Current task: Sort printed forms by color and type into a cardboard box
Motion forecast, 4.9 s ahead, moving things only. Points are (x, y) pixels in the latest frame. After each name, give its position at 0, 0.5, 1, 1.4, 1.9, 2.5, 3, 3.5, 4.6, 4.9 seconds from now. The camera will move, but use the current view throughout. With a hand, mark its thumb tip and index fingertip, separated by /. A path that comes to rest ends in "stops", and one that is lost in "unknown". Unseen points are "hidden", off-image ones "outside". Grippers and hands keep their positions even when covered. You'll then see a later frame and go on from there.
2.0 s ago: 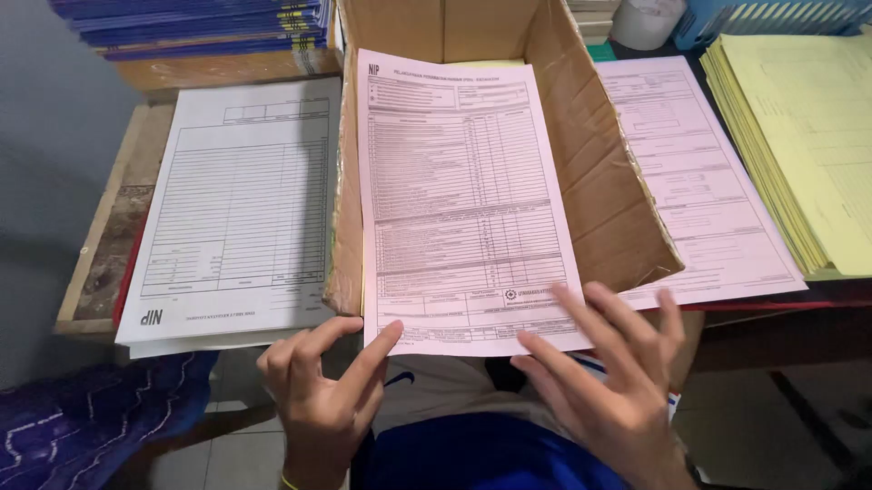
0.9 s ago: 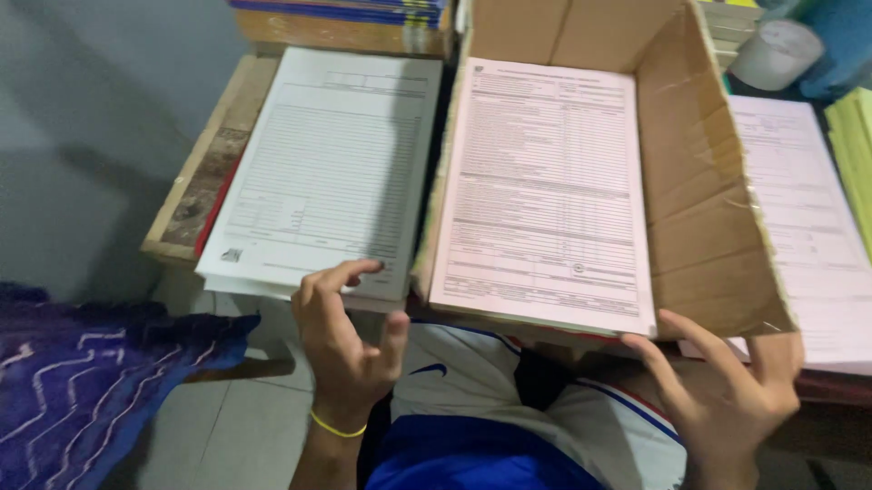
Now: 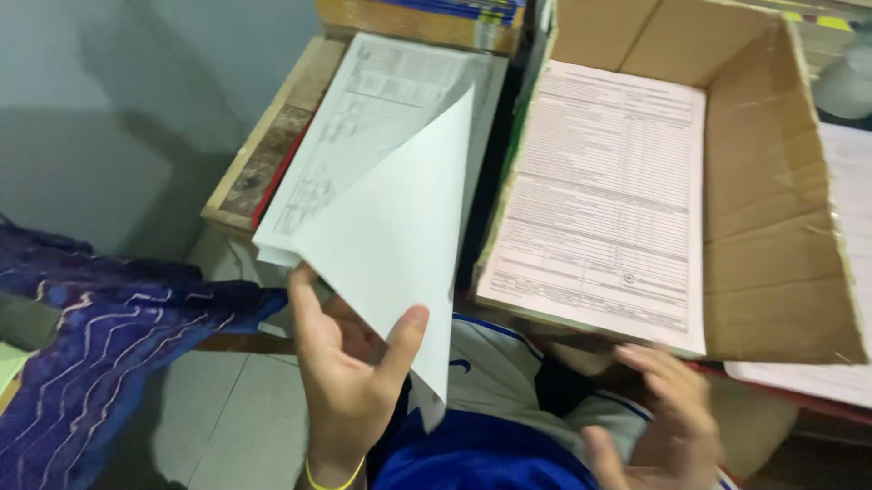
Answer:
cardboard box: (647, 191) (647, 191) (647, 191) (647, 191) (647, 191) (625, 184) (606, 184) (615, 188) stops
white lined NIP form: (395, 245) (477, 345) (592, 325) (570, 306) (583, 222) (582, 200) (576, 207) stops
left hand: (420, 312)/(336, 239) (495, 404)/(483, 304) (590, 446)/(591, 331) (611, 417)/(567, 284) (561, 375)/(579, 332) (487, 318)/(419, 226) (483, 327)/(435, 240) (551, 390)/(507, 392) outside outside
right hand: (589, 424)/(656, 378) (576, 400)/(577, 395) (716, 345)/(794, 305) (624, 459)/(652, 417) (623, 426)/(744, 413) (623, 365)/(812, 329) (592, 379)/(750, 323) outside outside outside

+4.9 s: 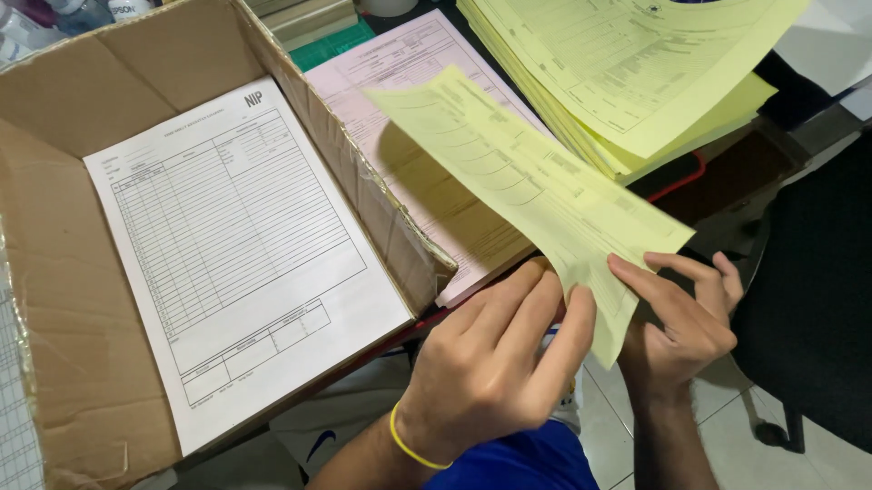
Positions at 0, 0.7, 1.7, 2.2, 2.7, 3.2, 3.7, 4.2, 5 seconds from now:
yellow lined form: (538, 191) (171, 386) (147, 305) (173, 285) stops
pink form with boxed sections: (402, 122) (402, 122) (402, 122) (402, 122) (464, 166) (445, 227) (333, 268) (202, 301) (210, 257)
left hand: (590, 300)/(579, 299) outside (215, 468)/(75, 477) (192, 458)/outside outside (512, 383)/(537, 345) (293, 446)/(308, 457) outside/(210, 452) (224, 436)/outside
right hand: (660, 284)/(611, 267) (494, 359)/(457, 375) (385, 364)/(423, 322) (445, 316)/(453, 283) (528, 259)/(517, 262) (526, 385)/(518, 373) (535, 392)/(504, 349) (353, 360)/(336, 360) (383, 338)/(436, 270)

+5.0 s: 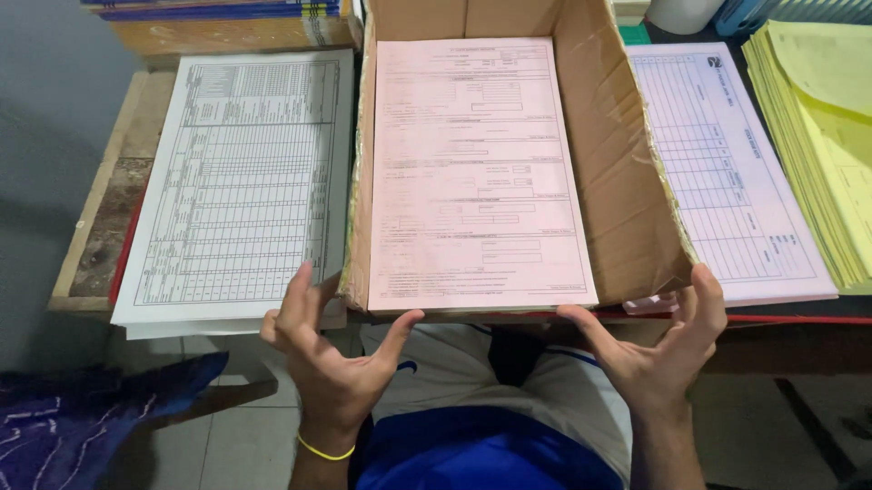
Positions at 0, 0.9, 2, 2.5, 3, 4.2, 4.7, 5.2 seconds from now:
white dense grid form: (238, 180) (238, 180) (238, 180) (233, 193) (209, 188) (415, 327) (426, 330) (432, 341)
left hand: (416, 318)/(305, 278) (554, 318)/(527, 245) (377, 341)/(299, 281) (276, 290)/(215, 254) (221, 306)/(186, 258) (505, 343)/(494, 278) (558, 376)/(544, 287) (572, 479)/(551, 328)
right hand: (571, 312)/(696, 277) (600, 314)/(704, 265) (556, 316)/(679, 263) (557, 308)/(596, 257) (587, 297)/(640, 274) (580, 325)/(568, 316) (509, 399)/(500, 377) unknown

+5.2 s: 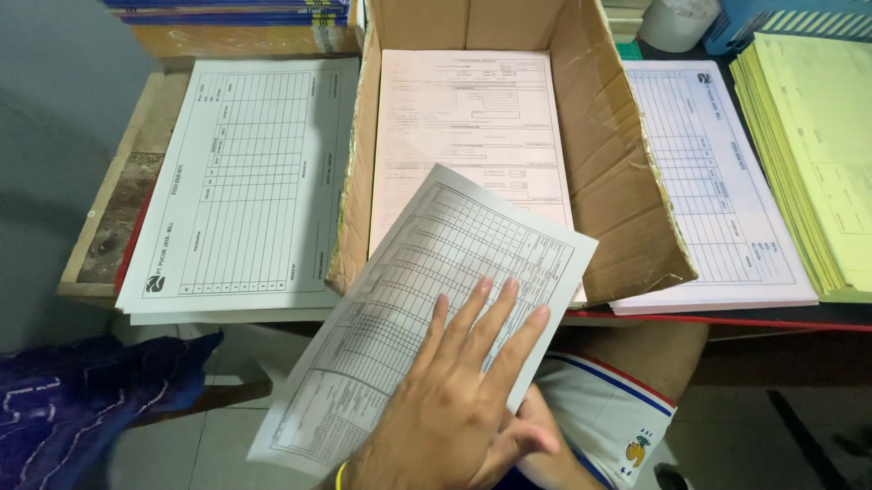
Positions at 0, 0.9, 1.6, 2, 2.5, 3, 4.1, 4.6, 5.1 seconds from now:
white dense grid form: (429, 327) (483, 244) (468, 211) (467, 187) (468, 172) (474, 180) stops
yellow form with emblem: (824, 150) (824, 150) (824, 150) (824, 150) (824, 150) (824, 150) (824, 150) outside outside
left hand: (558, 454)/(542, 316) (478, 358)/(494, 344) (441, 336)/(449, 313) (440, 333)/(425, 306) (402, 315)/(329, 257) (403, 306)/(348, 256) (404, 310)/(352, 271) (497, 364)/(485, 347) (743, 379)/(772, 340)

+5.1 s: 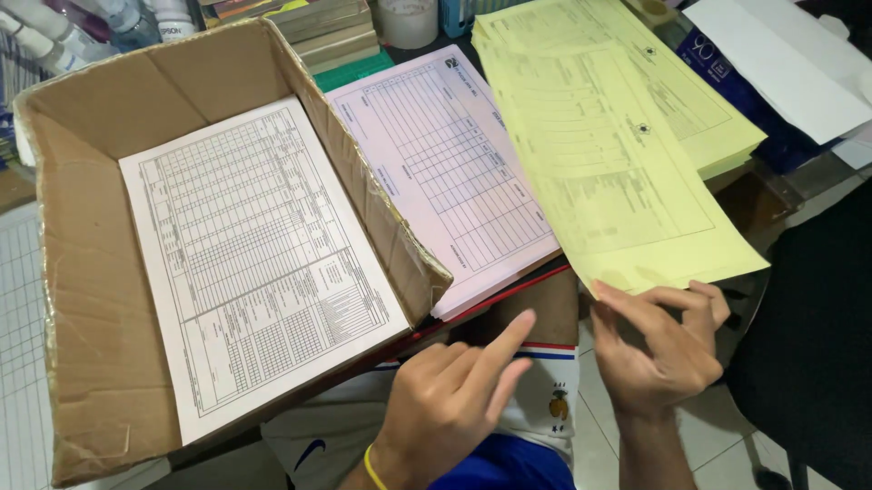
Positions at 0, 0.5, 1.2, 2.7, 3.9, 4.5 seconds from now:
yellow form with emblem: (620, 174) (556, 171) (490, 193) (239, 323) (242, 256) (242, 256)
yellow form with emblem: hidden hidden (539, 148) (424, 196) (424, 196) (428, 172)
left hand: (526, 355)/(524, 315) (504, 294)/(533, 294) (463, 329)/(476, 353) outside (218, 440)/(49, 439) (464, 388)/(465, 361)
right hand: (597, 275)/(600, 289) (567, 285)/(553, 291) (548, 323)/(551, 294) (384, 394)/(363, 409) (438, 334)/(446, 269) (551, 230)/(525, 230)

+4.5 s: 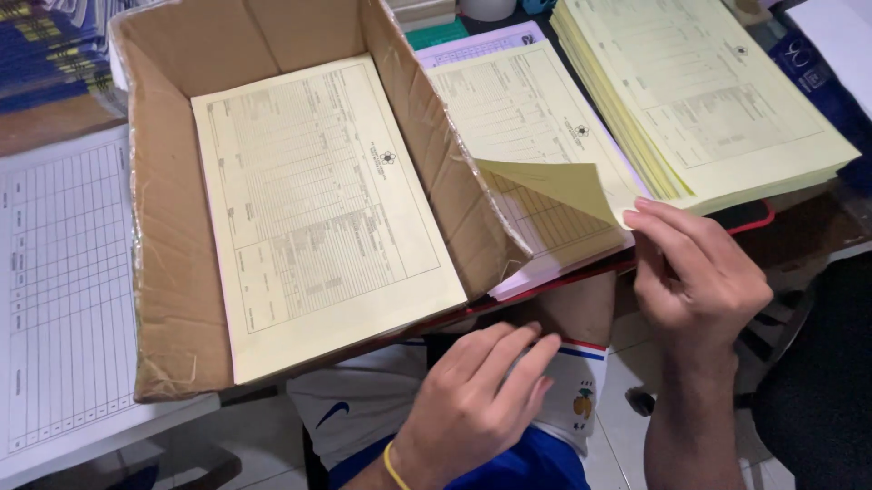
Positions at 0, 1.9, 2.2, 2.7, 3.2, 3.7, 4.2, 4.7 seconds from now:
cardboard box: (302, 191) (302, 191) (302, 191) (302, 191) (294, 192) (286, 191) (288, 192) (249, 216)
yellow form with emblem: (538, 143) (581, 130) (454, 149) (454, 149) (454, 149) (454, 149) hidden hidden
pink table form with logo: (484, 45) (303, 229) (282, 237) (260, 244) (288, 216) (312, 214) stops
white table form with logo: (68, 293) (68, 293) (68, 293) (68, 293) (68, 293) (68, 293) (85, 289) (80, 313)
left hand: (546, 367)/(550, 340) (283, 396)/(306, 371) (291, 370)/(311, 352) (307, 409)/(162, 488) (278, 386)/(154, 374) (270, 384)/(160, 365) (98, 409)/(6, 396) outside
right hand: (656, 219)/(628, 215) (674, 257)/(686, 237) (537, 304)/(560, 269) (438, 348)/(492, 257) (423, 327)/(481, 262) (414, 326)/(472, 261) (429, 309)/(482, 257) (416, 320)/(457, 279)

